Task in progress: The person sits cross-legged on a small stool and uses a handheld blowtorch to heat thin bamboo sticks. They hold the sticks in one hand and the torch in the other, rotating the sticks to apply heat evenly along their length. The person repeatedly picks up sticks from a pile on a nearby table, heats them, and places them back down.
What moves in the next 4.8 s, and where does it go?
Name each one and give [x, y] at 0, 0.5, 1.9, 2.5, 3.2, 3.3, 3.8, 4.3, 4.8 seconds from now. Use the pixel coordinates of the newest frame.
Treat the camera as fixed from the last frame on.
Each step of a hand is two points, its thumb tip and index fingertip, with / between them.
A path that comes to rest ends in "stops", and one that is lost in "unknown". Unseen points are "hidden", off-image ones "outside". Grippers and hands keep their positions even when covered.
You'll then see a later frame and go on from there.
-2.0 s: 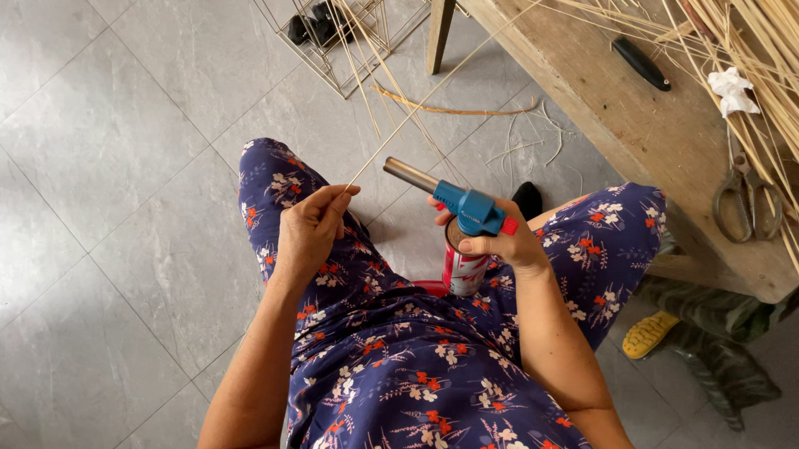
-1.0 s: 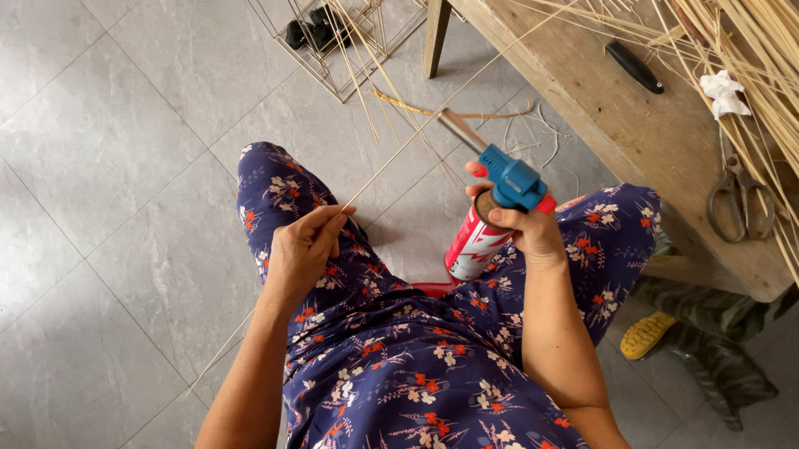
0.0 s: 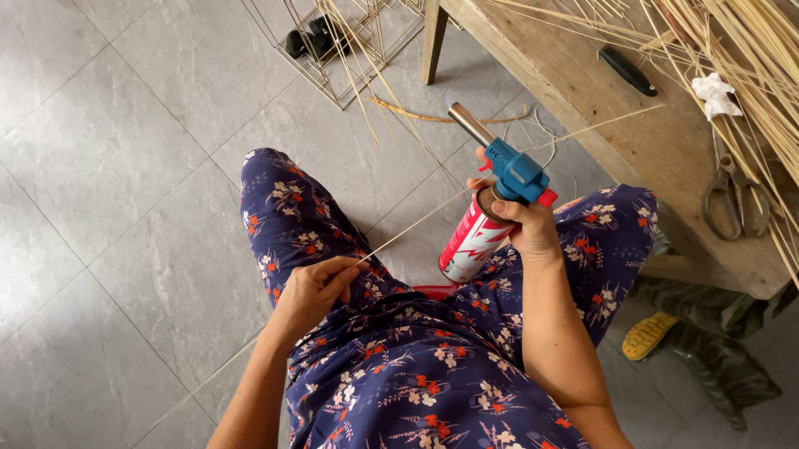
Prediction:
blue blowtorch on red and white gas canister: [497, 200] [470, 211] [516, 195] [521, 192] [484, 217] [500, 203] [474, 229] [508, 200] [482, 221]
long thin bamboo stick: [390, 242] [408, 231] [332, 238] [326, 246] [323, 244] [323, 245] [334, 230] stops
left hand: [354, 269]/[363, 266] [400, 241]/[407, 233] [324, 252]/[333, 245] [315, 262]/[324, 255] [315, 259]/[324, 251] [316, 260]/[324, 252] [330, 241]/[340, 235] stops
right hand: [495, 207]/[487, 156] [467, 222]/[452, 169] [514, 195]/[513, 151] [519, 191]/[521, 147] [481, 227]/[467, 183] [495, 209]/[492, 163] [474, 242]/[456, 198] [506, 205]/[501, 159] [480, 234]/[465, 190]

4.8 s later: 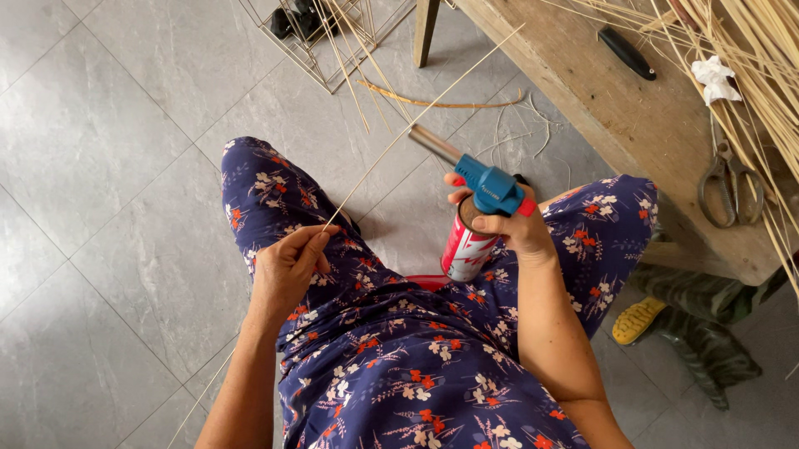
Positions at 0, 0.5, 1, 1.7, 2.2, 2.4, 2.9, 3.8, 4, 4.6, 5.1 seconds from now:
blue blowtorch on red and white gas canister: [482, 211] [508, 189] [460, 223] [485, 203] [490, 206] [497, 201] [491, 193] [537, 168] [543, 167] [522, 181] [489, 200]
long thin bamboo stick: [330, 222] [322, 224] [341, 207] [211, 151] [8, 64] [191, 149] [251, 167] [260, 166] [257, 165] [258, 167] [251, 171]
left hand: [322, 235]/[334, 229] [313, 240]/[325, 234] [339, 214]/[346, 202] [107, 94]/[100, 70] [10, 104]/[4, 89] [197, 140]/[201, 133] [242, 166]/[244, 163] stops
right hand: [479, 224]/[464, 179] [506, 193]/[502, 146] [458, 236]/[438, 194] [480, 210]/[471, 169] [488, 216]/[477, 171] [494, 213]/[484, 165] [483, 194]/[480, 158] [539, 156]/[558, 128] [546, 154]/[568, 128] [522, 175]/[533, 139] [481, 201]/[480, 164]

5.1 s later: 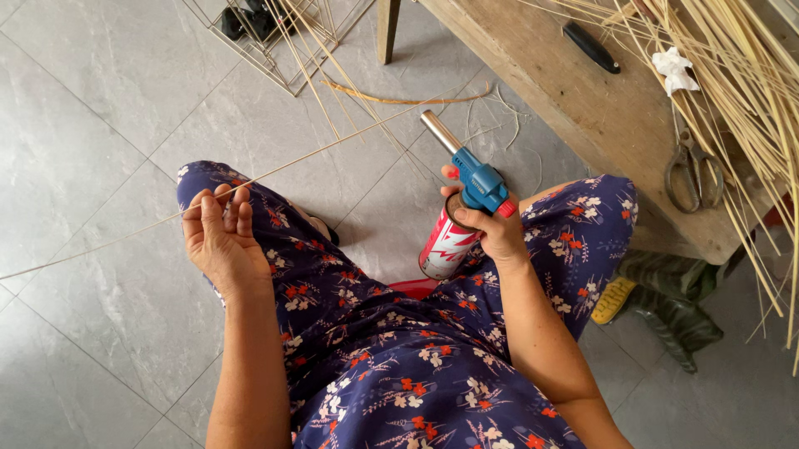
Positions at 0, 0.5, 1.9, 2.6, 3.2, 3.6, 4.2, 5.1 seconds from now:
blue blowtorch on red and white gas canister: [467, 208] [478, 200] [420, 236] [438, 225] [456, 217] [440, 224] [445, 218] [434, 228]
long thin bamboo stick: [215, 197] [215, 199] [217, 198] [221, 199] [232, 196] [246, 191] [247, 190] [253, 187]
left hand: [203, 197]/[207, 196] [198, 202]/[203, 200] [224, 193]/[228, 186] [228, 197]/[229, 189] [216, 204]/[216, 196] [221, 204]/[221, 196] stops
right hand: [459, 210]/[454, 171] [474, 200]/[479, 160] [416, 248]/[398, 206] [432, 229]/[422, 186] [453, 218]/[450, 173] [434, 229]/[424, 187] [437, 220]/[431, 184] [428, 234]/[418, 193]

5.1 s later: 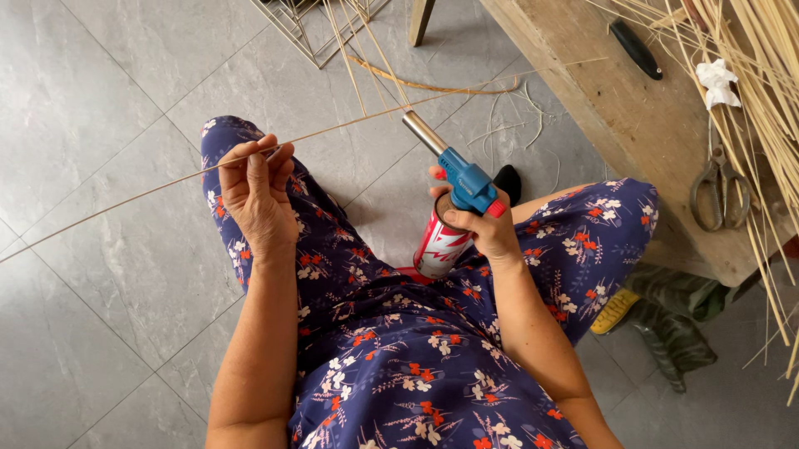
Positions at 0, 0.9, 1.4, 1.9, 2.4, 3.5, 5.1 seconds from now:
blue blowtorch on red and white gas canister: [458, 210] [547, 172] [497, 194] [442, 222] [467, 213] [558, 196] [582, 157]
long thin bamboo stick: [285, 143] [292, 134] [294, 135] [285, 142] [279, 146] [234, 124] hidden
left hand: [253, 155]/[254, 145] [239, 150]/[239, 144] [244, 152]/[243, 142] [266, 151]/[266, 140] [269, 151]/[270, 140] [106, 91]/[112, 72] outside
right hand: [453, 215]/[447, 173] [553, 159]/[575, 130] [494, 193]/[499, 154] [433, 230]/[423, 188] [460, 215]/[458, 174] [566, 195]/[580, 143] [586, 161]/[582, 121]

